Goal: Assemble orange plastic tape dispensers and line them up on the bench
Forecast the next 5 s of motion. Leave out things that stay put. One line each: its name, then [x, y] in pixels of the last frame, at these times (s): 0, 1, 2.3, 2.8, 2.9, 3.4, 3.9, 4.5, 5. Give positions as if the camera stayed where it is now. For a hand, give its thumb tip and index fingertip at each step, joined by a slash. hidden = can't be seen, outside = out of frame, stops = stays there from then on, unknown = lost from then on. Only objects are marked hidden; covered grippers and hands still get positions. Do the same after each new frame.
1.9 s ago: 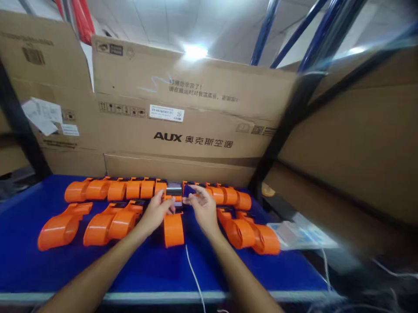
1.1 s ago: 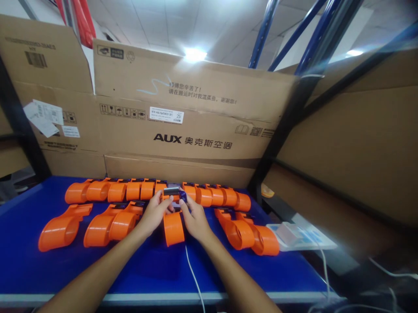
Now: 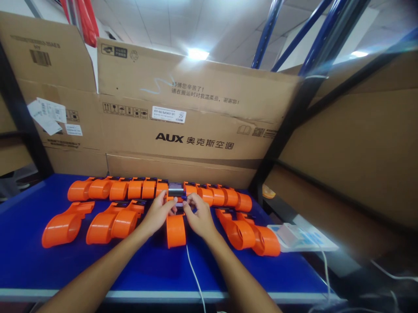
orange tape dispenser: [176, 223] [176, 232] [169, 219] [171, 224] [171, 224] [175, 220] [184, 215] [184, 214] [173, 211]
blue plastic side plate: [185, 199] hidden [166, 187] [168, 191] [170, 192] [172, 191] [178, 194] [177, 195] [182, 204]
left hand: [178, 197]/[176, 195] [184, 202]/[183, 190] [167, 185]/[175, 197] [168, 189]/[176, 192] [169, 190]/[176, 193] [170, 191]/[174, 190] [174, 194]/[173, 189] [174, 195]/[171, 188] [176, 200]/[171, 185]
right hand: [184, 201]/[187, 207] [194, 193]/[188, 191] [171, 230]/[174, 228] [179, 208]/[177, 203] [185, 201]/[183, 196] [186, 196]/[186, 199] [188, 198]/[188, 190] [186, 200]/[186, 191] [177, 213]/[179, 193]

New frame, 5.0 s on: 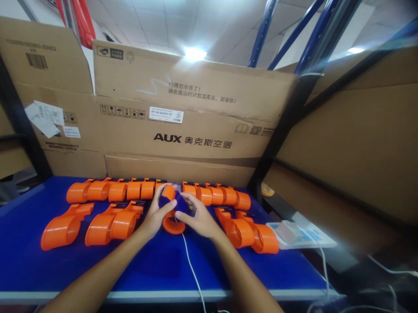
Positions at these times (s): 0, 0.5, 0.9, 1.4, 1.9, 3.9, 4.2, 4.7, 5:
orange tape dispenser: [172, 211] [168, 200] [167, 200] [186, 204] [176, 204] hidden [74, 231] stops
orange tape dispenser: [64, 228] [64, 228] [64, 228] [64, 228] [64, 228] [93, 222] [176, 234] [181, 229] [166, 228]
blue plastic side plate: [181, 203] [182, 207] [182, 207] [194, 183] [192, 181] hidden hidden hidden hidden
left hand: [174, 200]/[170, 185] [177, 199]/[171, 188] [175, 199]/[169, 189] [187, 221]/[184, 193] [171, 220]/[177, 194] [88, 236]/[101, 211] [166, 252]/[193, 234] [185, 202]/[187, 199] [168, 197]/[168, 204]
right hand: [176, 213]/[178, 193] [177, 213]/[179, 189] [177, 214]/[179, 190] [197, 195]/[192, 186] [199, 192]/[180, 196] [189, 199]/[177, 204] [188, 195]/[182, 201] [190, 193]/[186, 195] [181, 200]/[176, 206]

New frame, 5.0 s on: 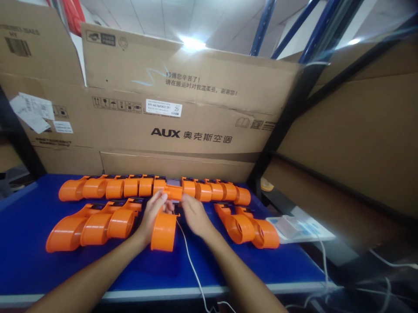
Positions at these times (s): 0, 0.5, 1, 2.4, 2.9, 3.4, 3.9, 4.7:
small metal blade: hidden hidden hidden [188, 188] [188, 189] [185, 188] [179, 189] [173, 189]
right hand: [181, 197]/[175, 202] [172, 218]/[172, 217] [175, 213]/[174, 214] [194, 189]/[192, 184] [192, 190]/[191, 186] [193, 189]/[192, 187] [188, 194]/[185, 188] [168, 214]/[167, 216]

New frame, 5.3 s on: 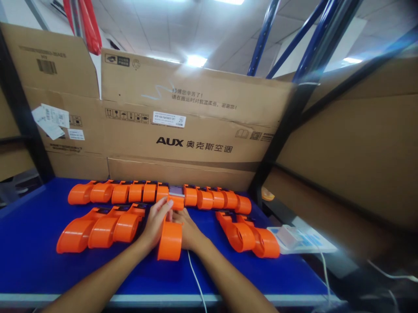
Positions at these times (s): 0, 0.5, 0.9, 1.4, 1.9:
black plastic blade cover: hidden hidden [193, 196] [181, 201] [176, 200]
left hand: [172, 201]/[170, 209] [173, 202]/[172, 208] [176, 201]/[175, 207] [181, 206]/[182, 204] [176, 207]/[174, 209]

